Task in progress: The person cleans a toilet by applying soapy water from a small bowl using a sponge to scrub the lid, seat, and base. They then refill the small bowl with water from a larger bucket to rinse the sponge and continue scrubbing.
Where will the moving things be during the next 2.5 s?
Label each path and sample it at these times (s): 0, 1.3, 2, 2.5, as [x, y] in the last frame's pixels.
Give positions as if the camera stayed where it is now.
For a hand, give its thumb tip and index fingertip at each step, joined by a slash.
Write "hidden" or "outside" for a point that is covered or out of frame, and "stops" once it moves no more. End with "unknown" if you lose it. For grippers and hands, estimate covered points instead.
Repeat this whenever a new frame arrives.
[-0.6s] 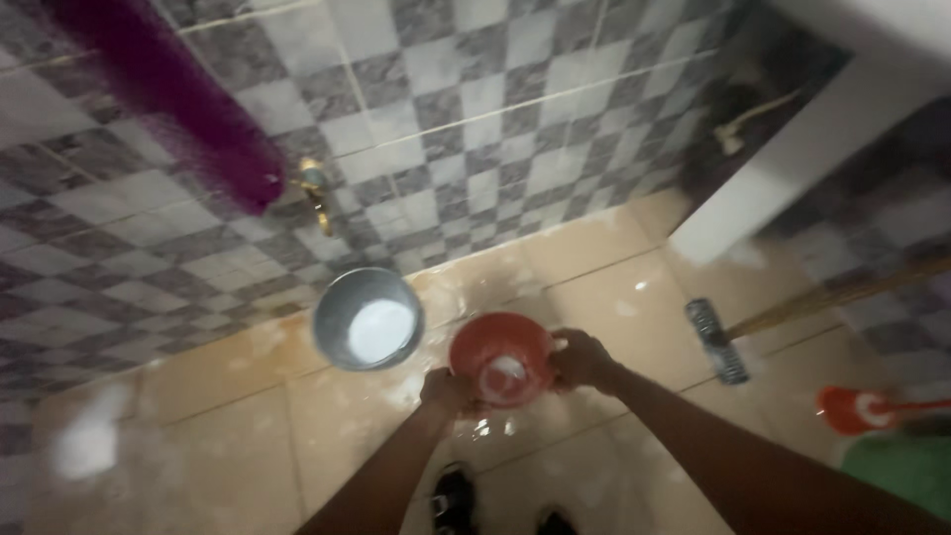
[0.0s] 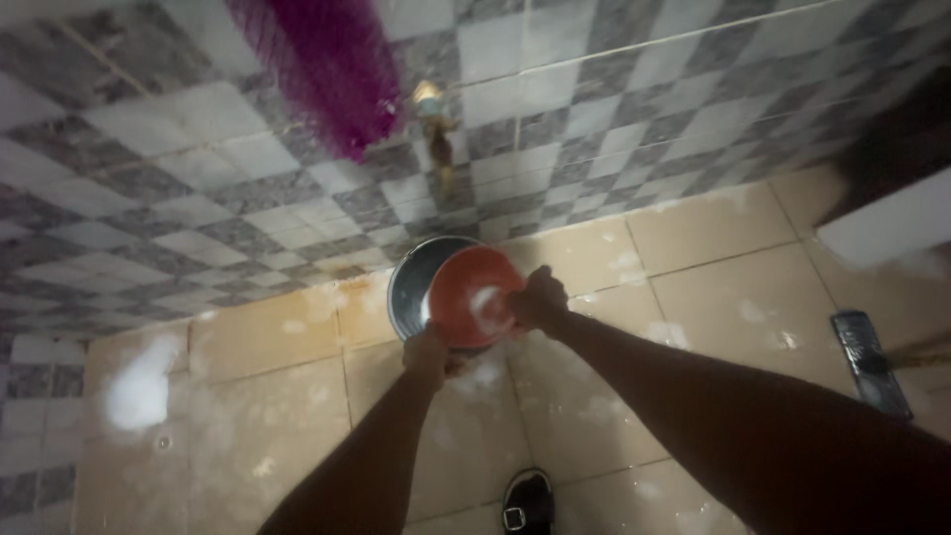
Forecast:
small red bowl: [474, 297] [674, 341] [736, 332] [752, 374]
gray bucket: [423, 288] [559, 330] [720, 260] [791, 295]
left hand: [437, 326]/[443, 337] [560, 306]/[548, 289] [789, 281]/[808, 245] [856, 312]/[868, 281]
right hand: [509, 301]/[531, 289] [664, 367]/[734, 338] [724, 364]/[724, 350] [768, 408]/[760, 396]

